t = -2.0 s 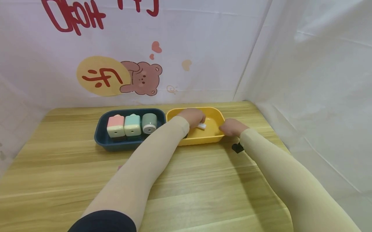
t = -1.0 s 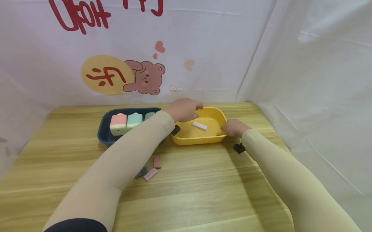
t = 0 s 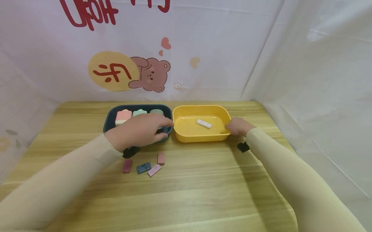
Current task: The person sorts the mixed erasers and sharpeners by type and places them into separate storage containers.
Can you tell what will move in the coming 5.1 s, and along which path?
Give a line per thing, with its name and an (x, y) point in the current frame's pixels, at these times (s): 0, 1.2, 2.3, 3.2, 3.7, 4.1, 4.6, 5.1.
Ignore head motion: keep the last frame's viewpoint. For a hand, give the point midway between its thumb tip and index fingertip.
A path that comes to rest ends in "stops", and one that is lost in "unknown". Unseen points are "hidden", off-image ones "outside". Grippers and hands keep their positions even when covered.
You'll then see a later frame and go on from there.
left hand: (171, 132) (165, 160) (164, 161) (166, 160) (166, 159) (167, 158) (170, 156) (173, 152)

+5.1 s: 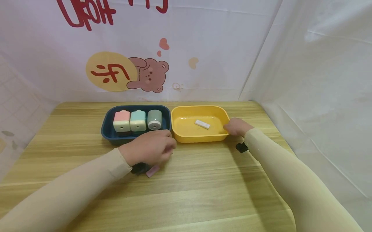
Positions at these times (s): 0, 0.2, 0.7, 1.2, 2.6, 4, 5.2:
left hand: (172, 153) (174, 149) (182, 137) (186, 129) (194, 118) (202, 115) (196, 121)

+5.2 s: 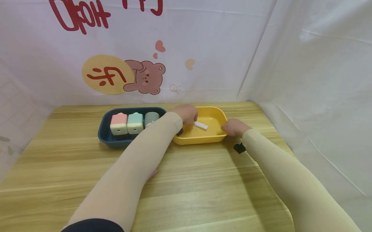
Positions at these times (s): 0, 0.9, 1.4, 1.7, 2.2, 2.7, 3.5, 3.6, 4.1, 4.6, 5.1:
left hand: (194, 123) (190, 125) (189, 126) (189, 126) (189, 126) (189, 126) (190, 127) (190, 126) (193, 119) (193, 114) (193, 115)

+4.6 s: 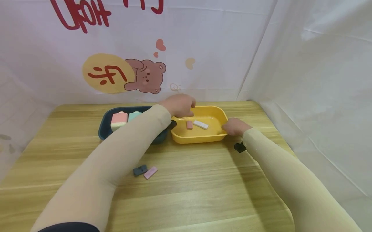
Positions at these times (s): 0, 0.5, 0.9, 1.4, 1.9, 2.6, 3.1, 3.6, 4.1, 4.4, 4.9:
left hand: (194, 112) (193, 113) (189, 117) (179, 126) (169, 138) (156, 156) (146, 167) (150, 173) stops

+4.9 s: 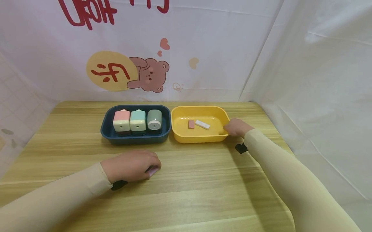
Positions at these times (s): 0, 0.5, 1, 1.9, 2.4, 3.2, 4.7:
light purple eraser: (153, 171) (153, 171) (153, 171) (153, 170) (153, 170) (155, 166) (165, 150)
left hand: (154, 172) (154, 172) (153, 171) (153, 172) (155, 172) (158, 167) (167, 152)

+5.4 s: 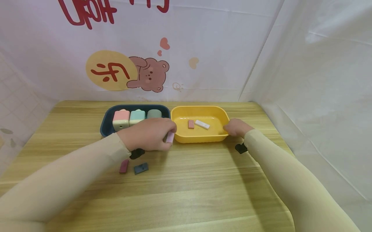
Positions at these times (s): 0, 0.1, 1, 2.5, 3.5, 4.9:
light purple eraser: (170, 137) (171, 135) (179, 120) (192, 109) (192, 111) hidden
left hand: (172, 140) (172, 138) (178, 122) (192, 109) (192, 112) (186, 123)

